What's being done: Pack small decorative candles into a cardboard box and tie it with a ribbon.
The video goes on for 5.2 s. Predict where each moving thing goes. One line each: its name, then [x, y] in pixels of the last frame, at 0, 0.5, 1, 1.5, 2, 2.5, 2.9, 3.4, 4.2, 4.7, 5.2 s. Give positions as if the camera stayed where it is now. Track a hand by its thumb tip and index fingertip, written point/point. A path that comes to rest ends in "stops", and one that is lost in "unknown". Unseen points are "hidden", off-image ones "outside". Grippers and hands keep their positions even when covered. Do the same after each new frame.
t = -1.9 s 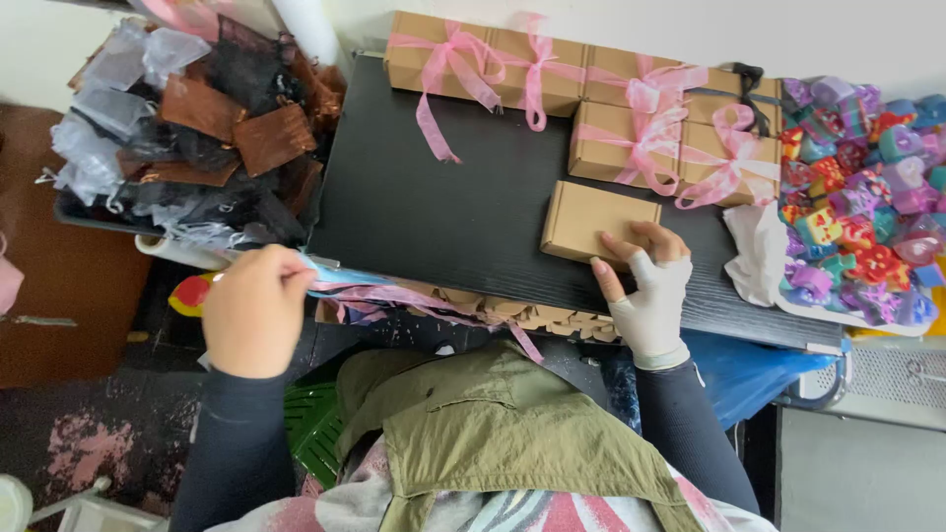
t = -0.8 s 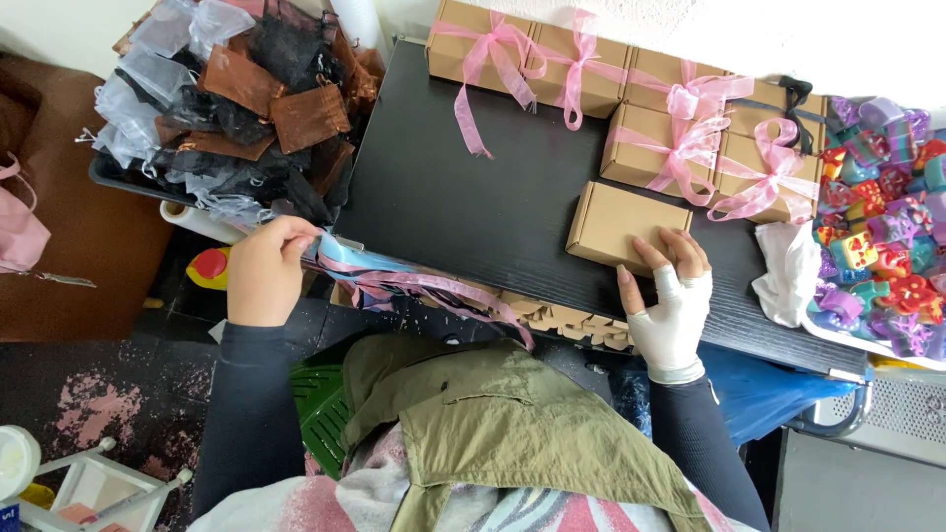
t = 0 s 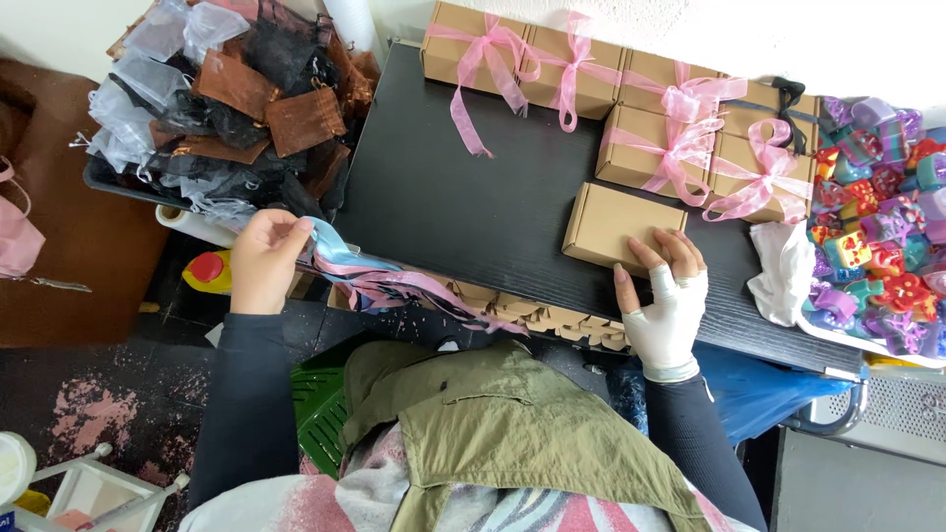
small brown cardboard box: [622, 229] [622, 229] [622, 229] [622, 229] [622, 229] [629, 233] [577, 249] [572, 306] [565, 254] [610, 242] [570, 261]
light blue satin ribbon: [331, 244] [319, 231] [383, 272] [563, 327] [594, 314] [528, 364] [566, 382] [628, 411] [640, 281] [719, 329] [669, 274]
left hand: [310, 225]/[307, 222] [289, 204]/[283, 206] [386, 288]/[368, 272] [544, 355]/[562, 311] [444, 279]/[457, 271] [510, 303]/[523, 306] [566, 264]/[571, 253] [561, 270]/[593, 229] [562, 240]/[525, 158] [699, 365]/[755, 221] [583, 337]/[657, 253]
right hand: [619, 270]/[633, 244] [619, 269]/[635, 244] [622, 292]/[630, 278] [607, 324]/[586, 298] [738, 397]/[746, 321] [636, 282]/[682, 208] [566, 313]/[652, 251] [651, 271]/[595, 256] [700, 286]/[717, 263] [681, 238]/[646, 231] [759, 249]/[725, 253]

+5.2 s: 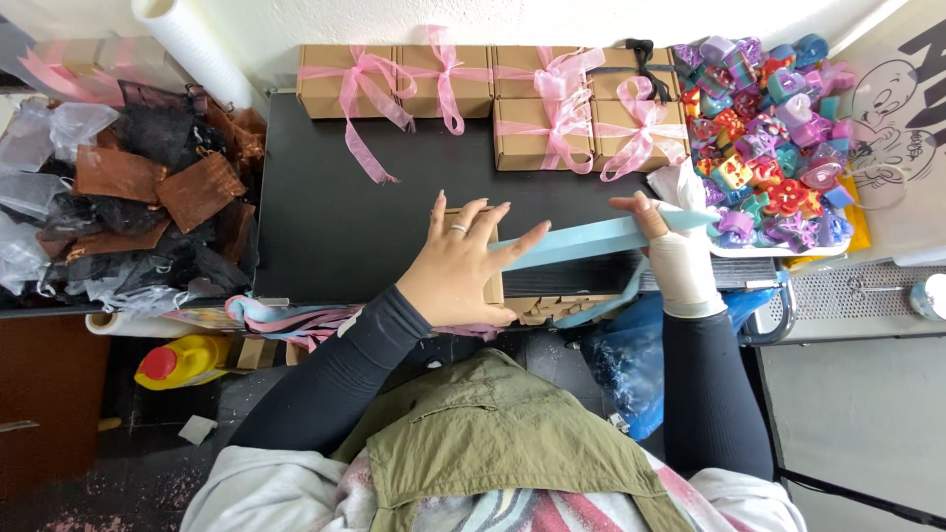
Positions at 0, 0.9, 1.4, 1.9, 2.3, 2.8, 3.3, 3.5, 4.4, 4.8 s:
small brown cardboard box: [476, 257] [469, 245] [473, 248] [473, 244] [470, 242] [539, 268] stops
light blue satin ribbon: [569, 242] [530, 287] [513, 286] [511, 295] [501, 271] [539, 260] [543, 258] [540, 264] [527, 283] [532, 268]
left hand: [512, 325]/[547, 227] [535, 296]/[535, 217] [524, 257]/[519, 189] [523, 261]/[514, 184] [509, 248]/[508, 180] [502, 261]/[522, 215] [517, 268]/[529, 231] [514, 271]/[529, 230] [516, 264]/[528, 224] [492, 261]/[510, 215]
right hand: [639, 197]/[616, 208] [552, 321]/[519, 278] [541, 215]/[553, 224] [515, 223]/[507, 225] [564, 200]/[547, 214] [634, 212]/[655, 210] [534, 298]/[543, 266] [553, 289]/[567, 267] [530, 266]/[561, 255] [564, 261]/[575, 270]

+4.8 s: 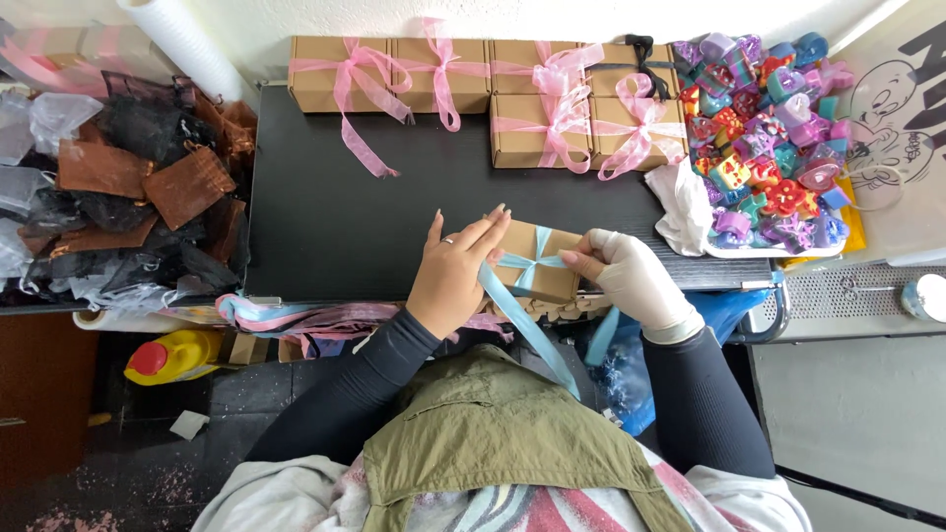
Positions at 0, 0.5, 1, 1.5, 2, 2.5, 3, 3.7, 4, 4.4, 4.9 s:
small brown cardboard box: [534, 262] [535, 264] [534, 264] [541, 264] [534, 277] [540, 302] [560, 294] [575, 248] [626, 242] [599, 242] [508, 283]
light blue satin ribbon: [529, 266] [529, 266] [531, 264] [537, 267] [531, 280] [540, 306] [536, 291] [568, 244] [608, 249] [579, 246] [510, 299]
left hand: [489, 259]/[508, 212] [499, 255]/[511, 218] [494, 258]/[510, 218] [500, 258]/[513, 220] [484, 267]/[504, 224] [472, 274]/[480, 236] [467, 334]/[475, 330] [507, 324]/[526, 316] [508, 339]/[534, 330] [518, 339]/[537, 327] [468, 289]/[467, 253]
right hand: [561, 259]/[572, 268] [559, 281]/[572, 244] [563, 254]/[565, 272] [587, 264]/[590, 291] [575, 290]/[573, 309] [594, 303]/[580, 318] [605, 296]/[577, 293] [593, 268]/[559, 271] [603, 262]/[575, 265] [603, 260]/[568, 263] [570, 300]/[555, 315]

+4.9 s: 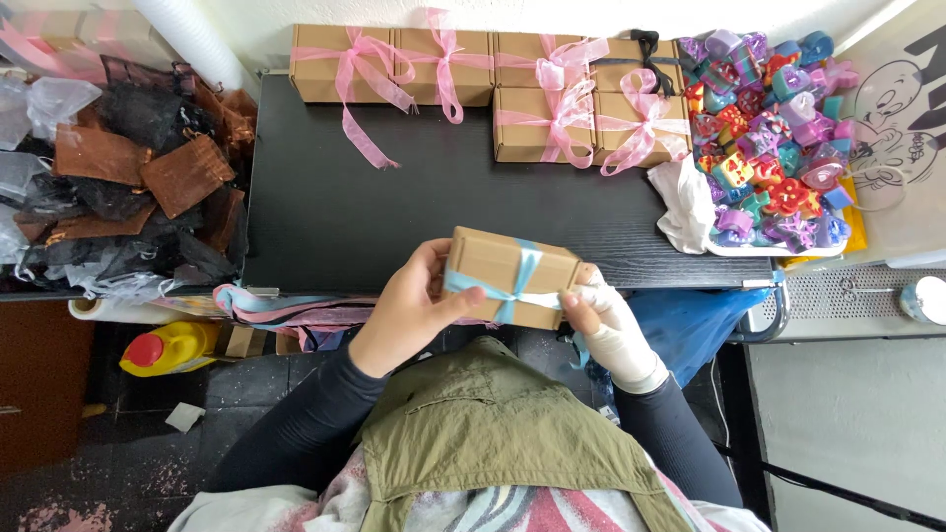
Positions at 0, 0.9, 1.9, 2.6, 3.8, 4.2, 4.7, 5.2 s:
small brown cardboard box: [510, 279] [490, 257] [504, 249] [496, 251] [514, 250] [522, 257] [523, 266] [522, 253]
light blue satin ribbon: [511, 296] [495, 265] [528, 255] [484, 235] [519, 245] [531, 242] [532, 238] [521, 239]
left hand: [469, 284]/[469, 248] [468, 251]/[449, 216] [495, 241]/[457, 199] [421, 198]/[430, 160] [520, 259]/[510, 241] [524, 253]/[523, 210] [524, 256]/[533, 205] [517, 252]/[516, 206]
right hand: [571, 297]/[556, 312] [537, 270]/[552, 287] [547, 218]/[554, 252] [546, 217]/[537, 252] [553, 241]/[540, 272] [546, 229]/[553, 230] [549, 244]/[569, 241] [522, 281]/[531, 258]

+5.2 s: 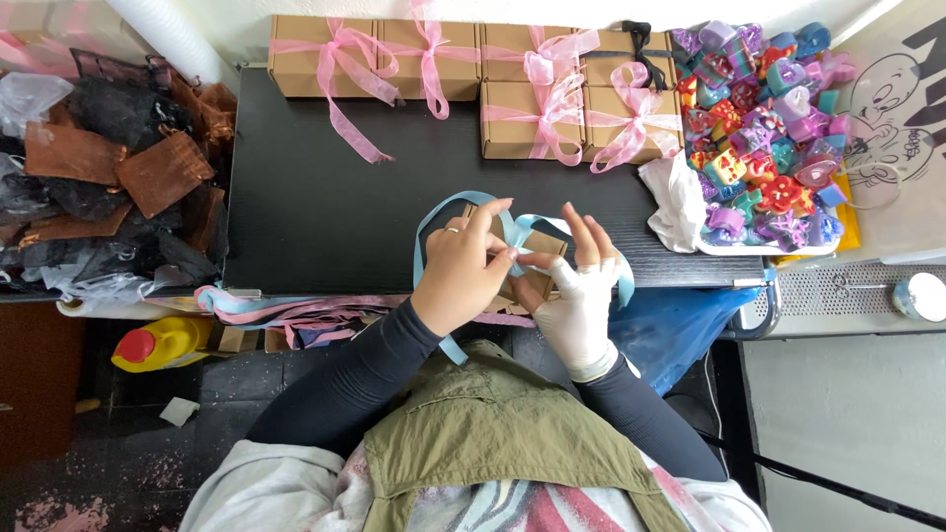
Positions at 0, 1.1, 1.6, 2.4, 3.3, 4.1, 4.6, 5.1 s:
small brown cardboard box: [517, 254] [508, 239] [496, 235] [508, 245] stops
light blue satin ribbon: [516, 239] [518, 241] [496, 239] [507, 253] [495, 247] [489, 251] [490, 248] [509, 242]
left hand: [512, 253]/[510, 206] [536, 261]/[524, 195] [485, 257]/[452, 199] [445, 252]/[425, 252] [448, 316]/[428, 318] [425, 320]/[422, 332] [408, 301]/[428, 293] [480, 253]/[525, 246]
right hand: [518, 282]/[527, 259] [562, 274]/[559, 256] [543, 243]/[563, 231] [543, 256]/[529, 239] [536, 269]/[506, 245] [538, 269]/[509, 249] [538, 265]/[510, 248] [537, 264]/[523, 250]

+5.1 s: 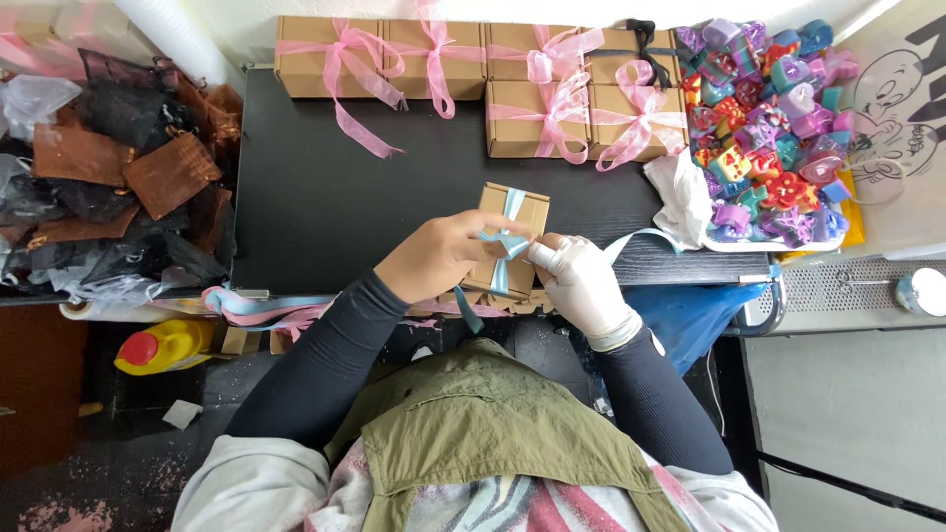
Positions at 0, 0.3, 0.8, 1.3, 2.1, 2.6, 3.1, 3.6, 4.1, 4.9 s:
light blue satin ribbon: [507, 244] [509, 247] [507, 260] [531, 257] [514, 249] [518, 272] [522, 260] [501, 257] stops
left hand: [479, 255]/[523, 248] [487, 254]/[509, 248] [503, 268]/[503, 263] [514, 267]/[533, 223] [510, 247]/[524, 240] [516, 265]/[532, 257] [515, 271]/[517, 225] [449, 266]/[423, 254] [447, 262]/[431, 263] [452, 276]/[424, 262]
right hand: [536, 265]/[521, 251] [536, 267]/[520, 255] [536, 255]/[521, 241] [574, 220]/[574, 240] [538, 284]/[549, 280] [527, 263]/[550, 256] [540, 243]/[538, 250] [563, 238]/[565, 255] [557, 251]/[564, 241] [602, 228]/[612, 213]

